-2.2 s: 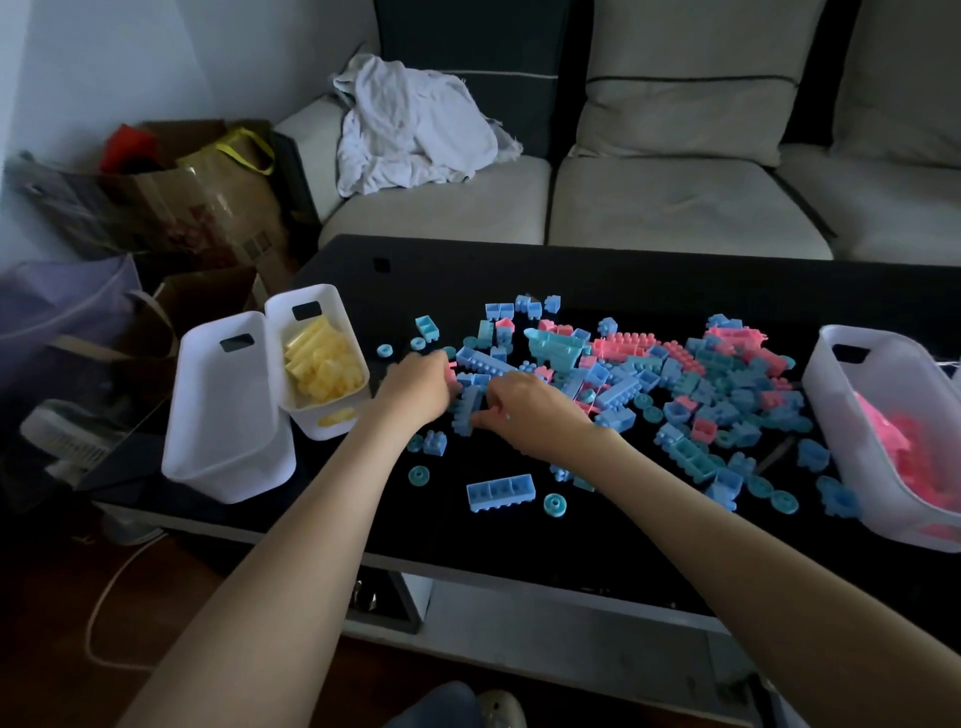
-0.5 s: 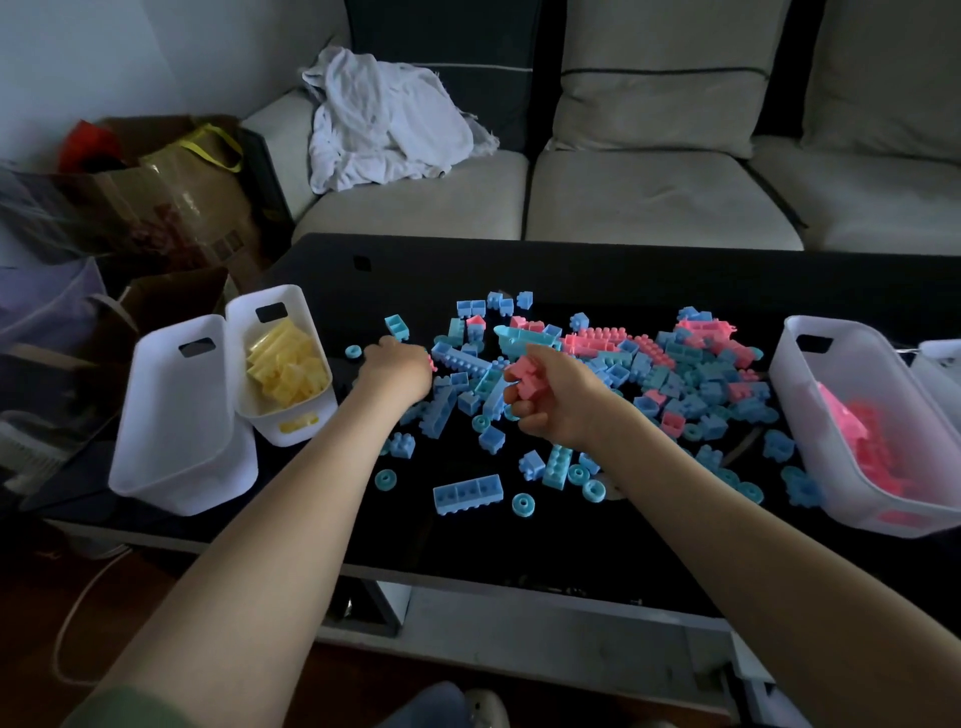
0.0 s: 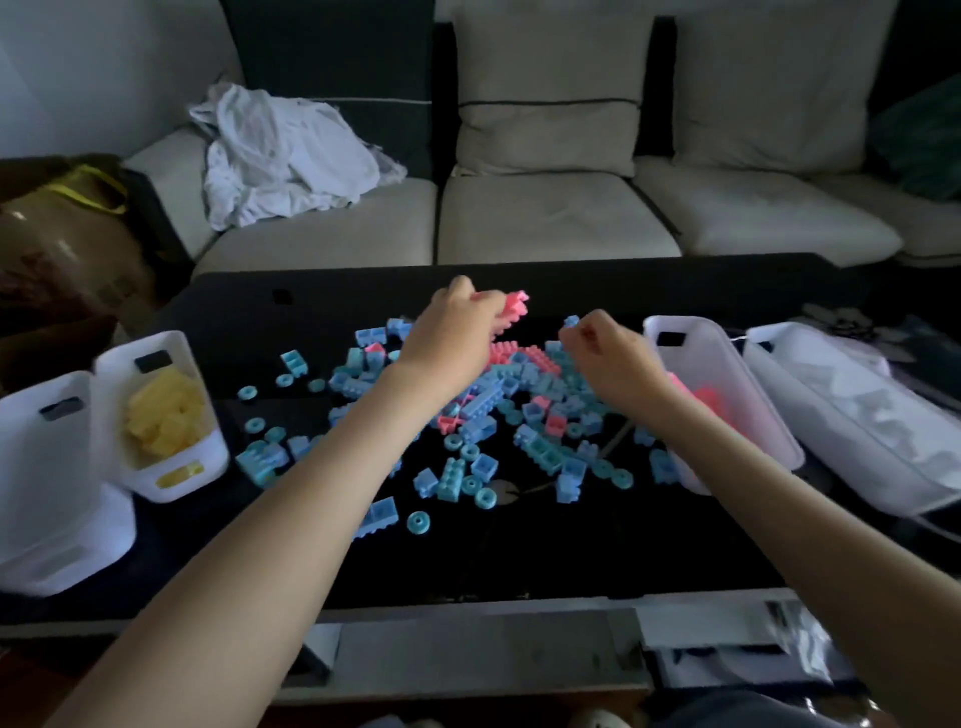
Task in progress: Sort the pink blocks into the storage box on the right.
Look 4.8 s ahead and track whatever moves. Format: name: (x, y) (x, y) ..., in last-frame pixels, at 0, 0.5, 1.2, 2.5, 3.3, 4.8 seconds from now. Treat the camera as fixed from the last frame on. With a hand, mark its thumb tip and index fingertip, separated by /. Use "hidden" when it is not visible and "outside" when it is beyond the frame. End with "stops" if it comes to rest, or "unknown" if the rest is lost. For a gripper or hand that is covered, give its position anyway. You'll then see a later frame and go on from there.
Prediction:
bunch of pink blocks: (512, 308) (727, 352) hidden hidden hidden hidden
bunch of small pink blocks: (589, 336) (735, 354) hidden hidden hidden hidden
small pink block: (556, 426) (556, 426) (556, 426) (556, 388) (699, 394) hidden
left hand: (475, 321)/(486, 326) (698, 344)/(711, 338) (561, 354)/(576, 362) (571, 386)/(538, 376) (720, 390)/(715, 376) (436, 408)/(413, 374)
right hand: (564, 328)/(577, 348) (773, 343)/(723, 314) (622, 363)/(596, 352) (615, 345)/(616, 349) (721, 343)/(716, 312) (512, 410)/(511, 394)

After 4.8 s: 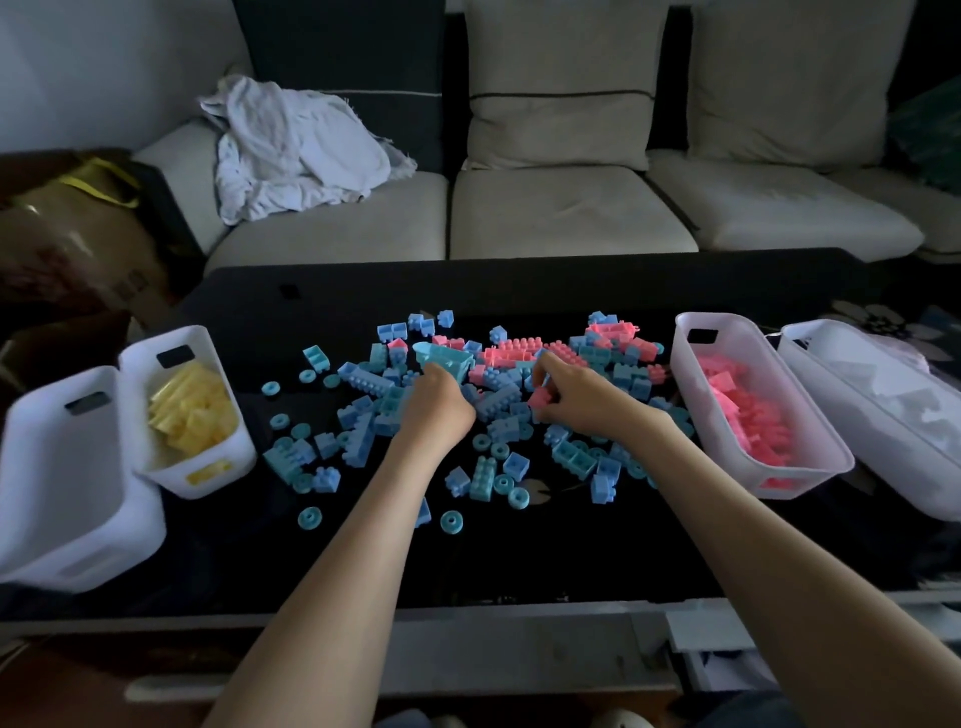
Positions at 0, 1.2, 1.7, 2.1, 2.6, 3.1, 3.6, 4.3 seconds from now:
bunch of long pink blocks: hidden (472, 415) (477, 411) (473, 401) (465, 348) (563, 321) (714, 351) hidden
bunch of small pink blocks: (539, 398) (535, 396) (549, 395) (543, 401) (545, 370) (579, 353) (756, 343) hidden
left hand: (459, 406)/(435, 372) (448, 378)/(441, 392) (452, 402)/(448, 364) (454, 389)/(440, 337) (453, 358)/(446, 355) (561, 318)/(554, 319) (716, 371)/(706, 324) (602, 358)/(615, 322)
right hand: (538, 408)/(537, 391) (550, 397)/(538, 381) (537, 403)/(539, 398) (548, 394)/(534, 400) (543, 369)/(528, 364) (579, 334)/(559, 346) (749, 328)/(743, 337) (691, 361)/(661, 315)

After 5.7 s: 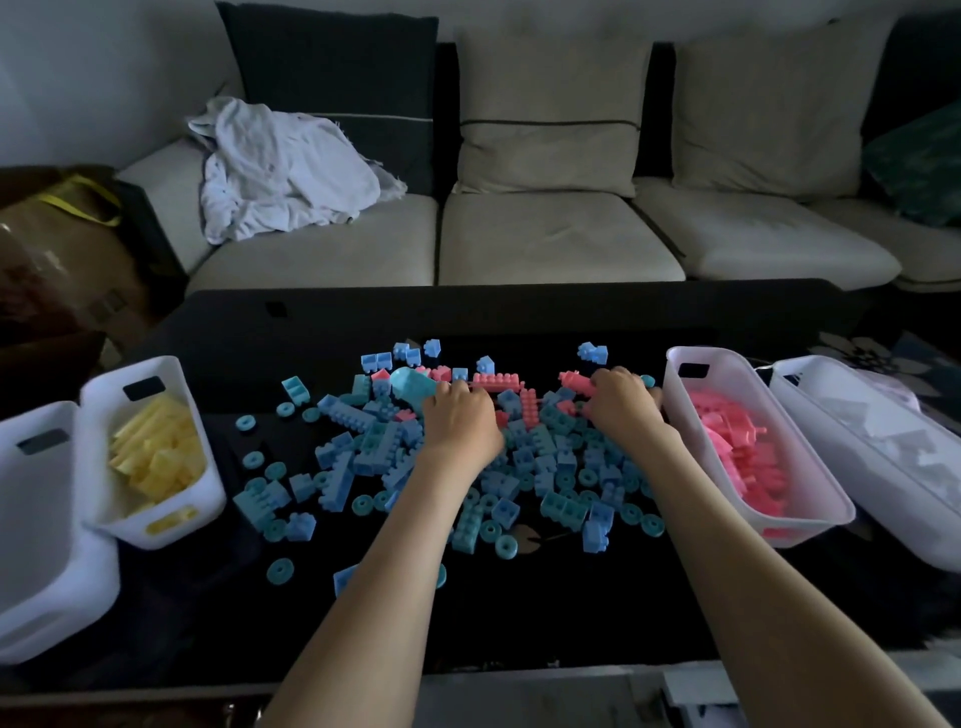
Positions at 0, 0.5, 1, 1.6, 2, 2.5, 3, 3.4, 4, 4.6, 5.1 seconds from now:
handful of pink blocks: (497, 417) (505, 373) (503, 347) (477, 380) (473, 372) (529, 383) (733, 377) hidden hidden hidden hidden
studded pink block: (529, 407) (529, 407) (529, 407) (527, 407) (521, 399) (595, 324) hidden hidden hidden hidden hidden
pair of small pink blocks: hidden hidden hidden (633, 410) (633, 410) (633, 410) (633, 410) (633, 410) (633, 410) (588, 410) (566, 406)
left hand: (478, 419)/(474, 401) (486, 366)/(483, 369) (503, 349)/(511, 343) (494, 376)/(496, 373) (485, 371)/(498, 355) (540, 398)/(546, 382) (758, 374)/(727, 322) (651, 382)/(661, 354) (526, 420)/(557, 406) (471, 394)/(478, 376) (451, 394)/(454, 383)
right hand: (601, 402)/(596, 398) (601, 396)/(598, 400) (524, 356)/(522, 336) (542, 397)/(538, 374) (516, 403)/(533, 402) (605, 314)/(611, 315) (794, 349)/(766, 356) (726, 364)/(708, 363) (633, 407)/(628, 404) (584, 400)/(572, 380) (571, 412)/(556, 408)

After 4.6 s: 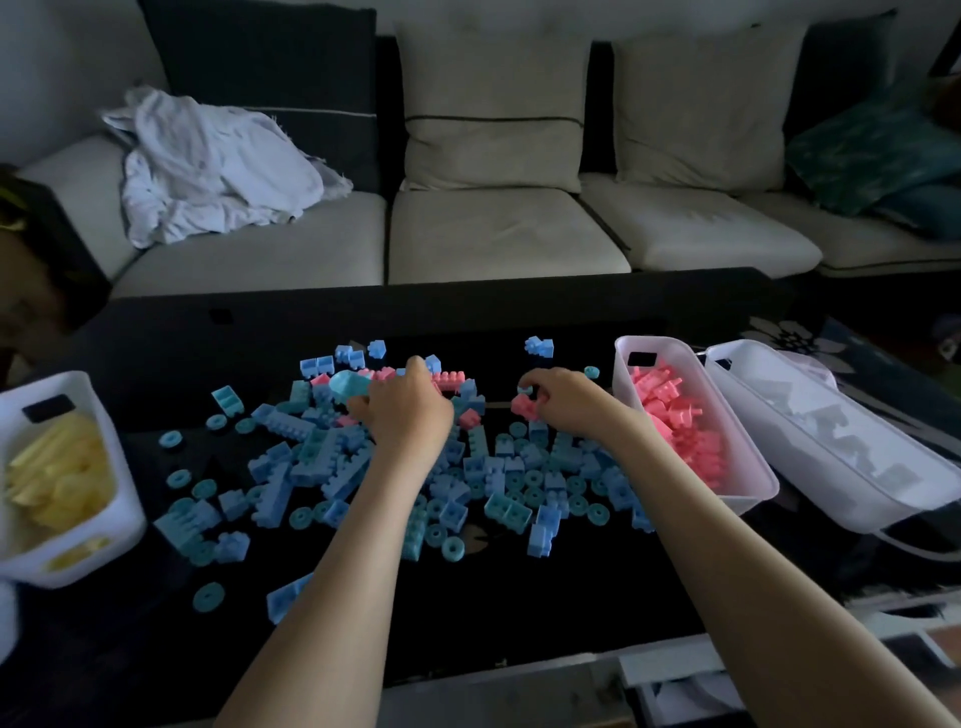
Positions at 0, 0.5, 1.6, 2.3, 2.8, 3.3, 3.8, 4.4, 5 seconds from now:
pair of small pink blocks: (524, 405) (502, 402) (712, 370) hidden hidden hidden hidden hidden hidden
small pink cube block: (468, 419) (468, 419) (468, 419) (468, 419) (496, 401) (527, 381) (564, 358) (679, 384) hidden
left hand: (414, 395)/(421, 376) (393, 396)/(397, 385) (680, 403)/(682, 371) (608, 349)/(612, 356) (466, 415)/(468, 384) (436, 389)/(442, 391) (558, 326)/(546, 332) (683, 372)/(682, 380) (366, 375)/(375, 382)
right hand: (528, 395)/(517, 375) (517, 407)/(502, 404) (683, 381)/(669, 362) (661, 356)/(662, 352) (504, 399)/(492, 374) (491, 399)/(479, 402) (658, 360)/(649, 368) (701, 395)/(699, 398) (444, 403)/(426, 365)

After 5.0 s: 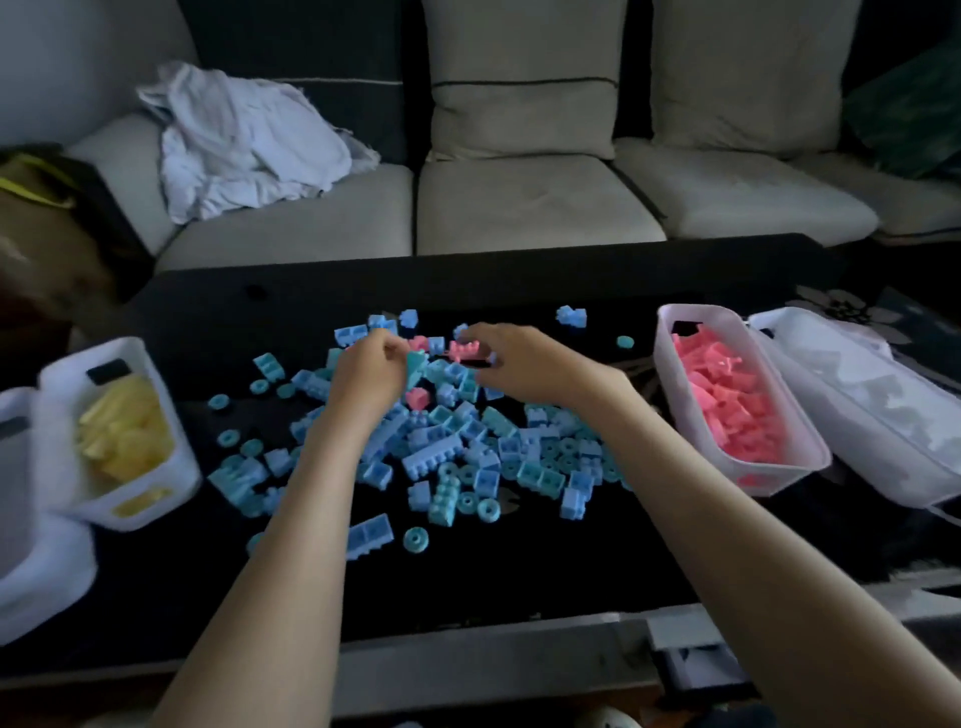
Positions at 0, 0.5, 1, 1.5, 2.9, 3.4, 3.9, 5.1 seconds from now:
long pink brick with small pink blocks: (467, 350) (467, 350) (467, 350) (467, 350) (464, 349) (460, 337) (400, 320) (462, 319)
few small pink blocks: hidden hidden hidden hidden hidden (349, 343) (353, 343) (387, 357)
left hand: (398, 342)/(407, 349) (377, 387)/(388, 389) (384, 378)/(399, 388) (428, 348)/(422, 347) (343, 355)/(392, 325) (337, 339)/(368, 340) (343, 352)/(363, 349) (399, 368)/(390, 354)
right hand: (475, 369)/(456, 332) (410, 393)/(398, 398) (426, 397)/(412, 405) (440, 343)/(457, 352) (459, 348)/(456, 328) (447, 341)/(458, 334) (388, 346)/(399, 328) (446, 332)/(454, 332)

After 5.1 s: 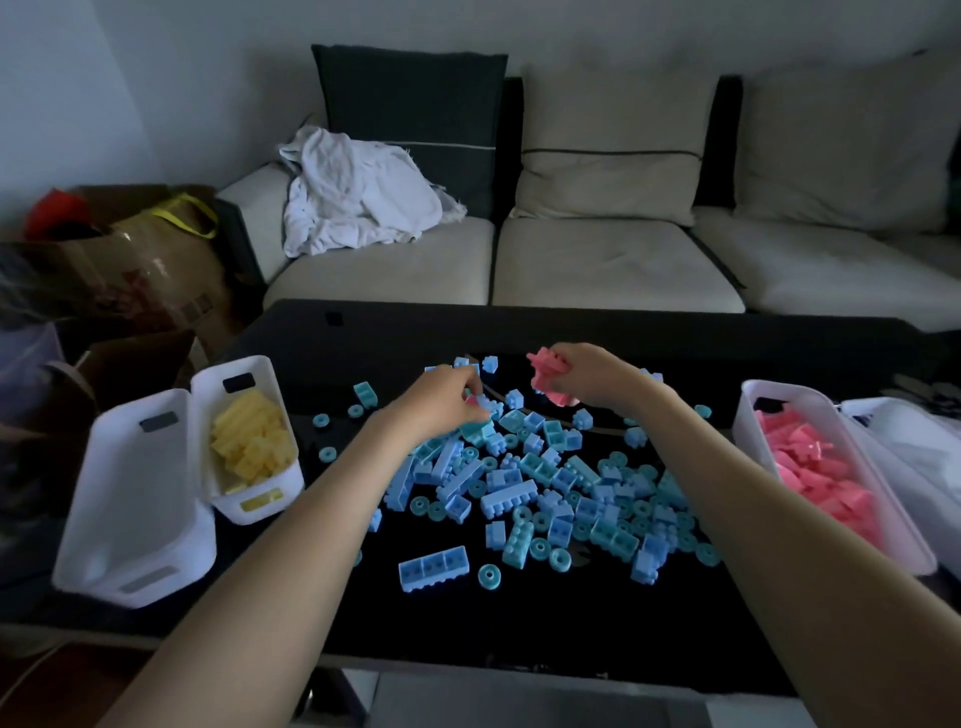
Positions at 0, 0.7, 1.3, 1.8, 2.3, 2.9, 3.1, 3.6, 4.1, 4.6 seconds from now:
long pink brick with small pink blocks: (550, 372) (541, 408) (642, 395) (814, 430) hidden hidden hidden hidden hidden hidden
few small pink blocks: (479, 399) (540, 403) (599, 406) (803, 448) hidden hidden hidden hidden hidden hidden
left hand: (489, 411)/(480, 397) (516, 404)/(513, 420) (606, 402)/(600, 380) (839, 480)/(834, 457) (811, 486)/(809, 490) (754, 464)/(755, 439) (737, 460)/(737, 441) (603, 430)/(604, 414) (265, 481)/(266, 441) (176, 514)/(173, 521)
right hand: (536, 383)/(542, 384) (533, 426)/(536, 427) (637, 405)/(637, 408) (882, 451)/(809, 447) (865, 446)/(844, 423) (840, 440)/(847, 464) (814, 426)/(819, 426) (609, 398)/(606, 369) (332, 480)/(329, 444) (263, 507)/(254, 467)

